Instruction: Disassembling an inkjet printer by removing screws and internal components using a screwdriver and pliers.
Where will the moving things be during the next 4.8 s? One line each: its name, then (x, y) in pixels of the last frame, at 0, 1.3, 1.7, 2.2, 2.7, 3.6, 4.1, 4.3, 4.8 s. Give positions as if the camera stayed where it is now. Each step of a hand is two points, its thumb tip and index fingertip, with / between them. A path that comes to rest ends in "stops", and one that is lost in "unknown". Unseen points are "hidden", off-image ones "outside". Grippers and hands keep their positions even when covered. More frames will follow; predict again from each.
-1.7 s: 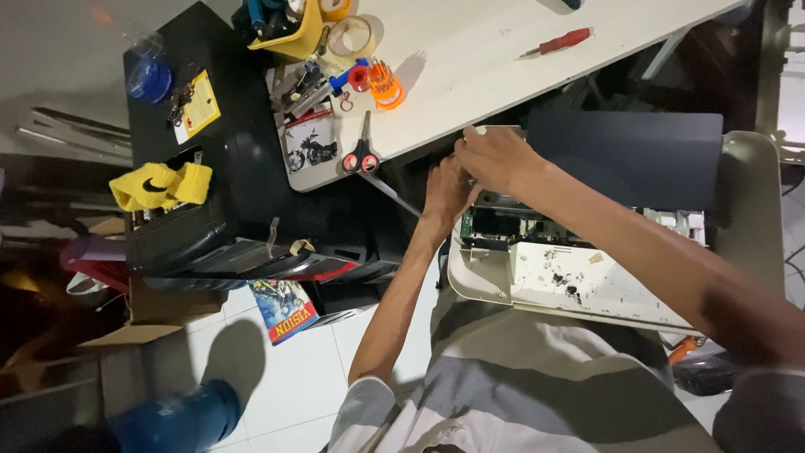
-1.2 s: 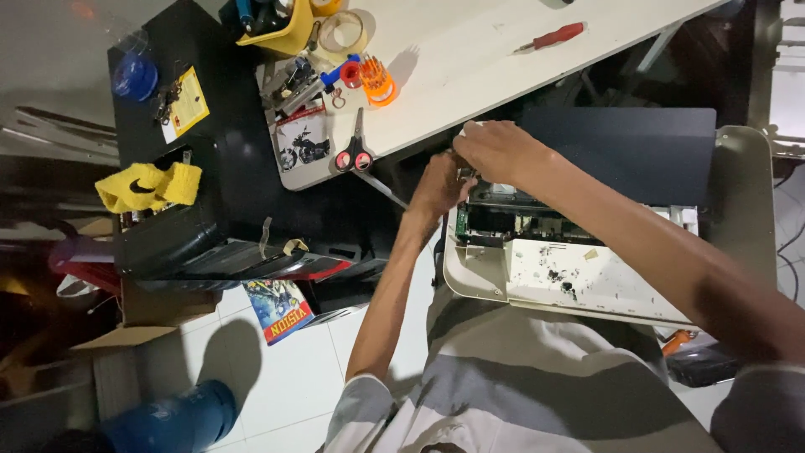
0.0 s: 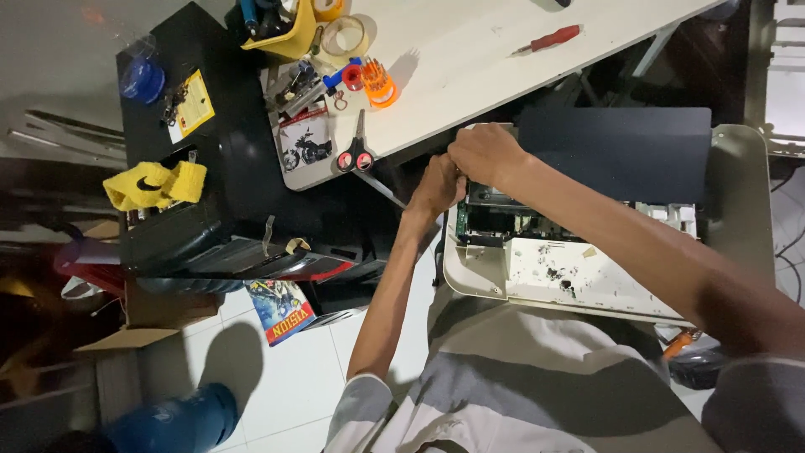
brown-handled screwdriver: hidden (596, 108) (647, 115) (609, 62) (573, 13) (567, 6) stops
left hand: (463, 170)/(462, 185) (453, 194)/(440, 142) (457, 208)/(457, 175) (453, 207)/(459, 174) (469, 204)/(460, 172) (465, 211)/(451, 165) (463, 183)/(470, 157) (461, 177)/(458, 141) (466, 178)/(471, 165)
right hand: (460, 149)/(470, 160) (602, 126)/(605, 110) (645, 129)/(649, 115) (644, 136)/(629, 108) (585, 18)/(575, 3) (500, 146)/(494, 143) (478, 175)/(474, 168) (471, 173)/(471, 167) (487, 168)/(482, 172)

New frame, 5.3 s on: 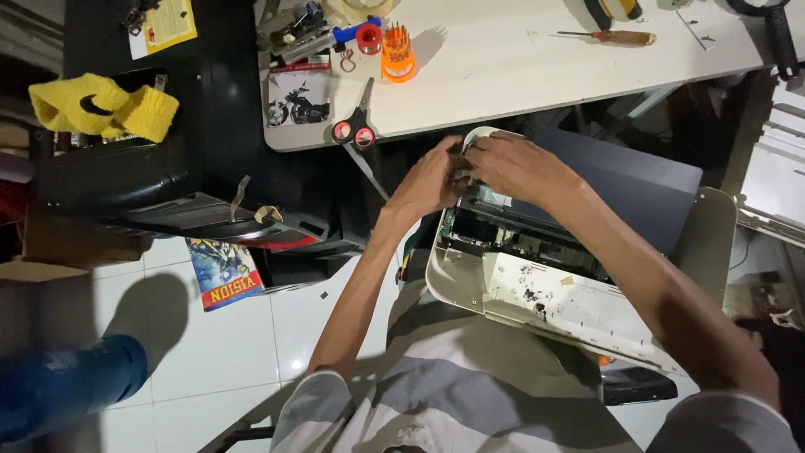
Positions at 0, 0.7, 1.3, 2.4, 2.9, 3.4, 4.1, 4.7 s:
red-handled screwdriver: hidden (506, 176) (546, 158) (554, 170) (555, 172) stops
small metal screwdriver bit: hidden hidden (462, 89) (444, 65) (456, 59) stops
left hand: (468, 188)/(475, 142) (483, 174)/(490, 156) (457, 101)/(456, 97) (441, 72)/(437, 76) (425, 59)/(424, 66) (406, 48)/(397, 9) (434, 39)/(409, 27) (425, 45)/(410, 17)
right hand: (464, 169)/(472, 171) (503, 179)/(502, 167) (519, 153)/(517, 143) (529, 165)/(525, 157) (531, 168)/(528, 157) (529, 172)/(531, 160) (527, 174)/(527, 163) (526, 175)/(527, 165)

